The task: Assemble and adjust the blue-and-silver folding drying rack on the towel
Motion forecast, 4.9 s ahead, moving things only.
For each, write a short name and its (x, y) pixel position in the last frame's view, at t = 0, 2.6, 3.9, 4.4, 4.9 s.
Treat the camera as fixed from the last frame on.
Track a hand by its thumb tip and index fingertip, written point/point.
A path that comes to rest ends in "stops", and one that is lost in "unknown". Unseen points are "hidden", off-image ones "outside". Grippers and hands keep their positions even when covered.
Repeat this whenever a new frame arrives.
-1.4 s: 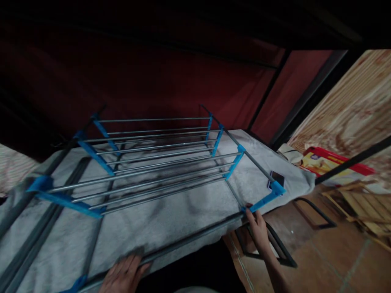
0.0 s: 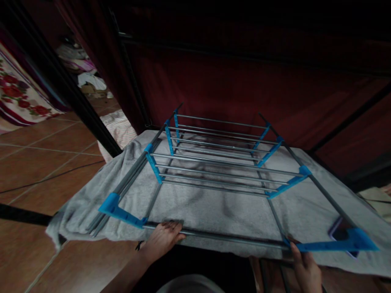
blue-and-silver drying rack: (215, 169) (224, 166) (215, 174) (213, 173) (213, 170)
right hand: (292, 248)/(292, 249) (293, 249)/(287, 237) unknown

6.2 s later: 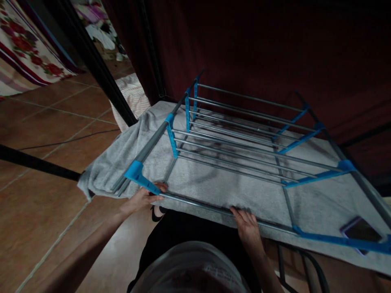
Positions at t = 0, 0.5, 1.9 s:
left hand: (163, 198)/(165, 192) (164, 198)/(163, 195) (152, 184)/(157, 179)
right hand: (240, 221)/(230, 208) (239, 220)/(229, 208) (241, 212)/(235, 197)

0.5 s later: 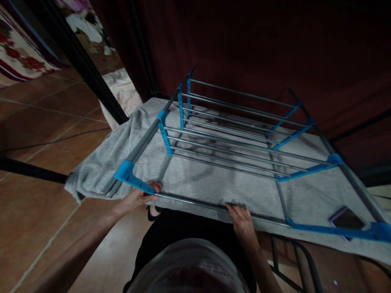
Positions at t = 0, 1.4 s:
left hand: (158, 197)/(158, 195) (146, 184)/(151, 178)
right hand: (235, 216)/(225, 205) (236, 208)/(230, 193)

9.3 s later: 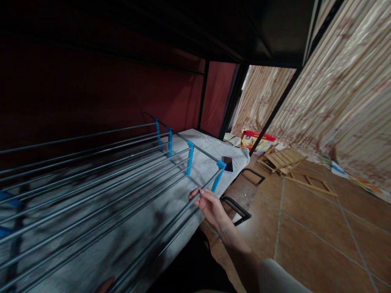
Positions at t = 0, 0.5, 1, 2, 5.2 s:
blue-and-silver drying rack: (137, 181) (139, 180) (116, 197) (68, 242) (111, 200)
silver metal rod: (168, 228) (169, 226) (143, 253) (118, 274) (138, 251)
right hand: (201, 191)/(194, 197) (201, 191)/(195, 196) (173, 256)/(163, 260) (166, 235)/(147, 237) (215, 161)/(214, 167)

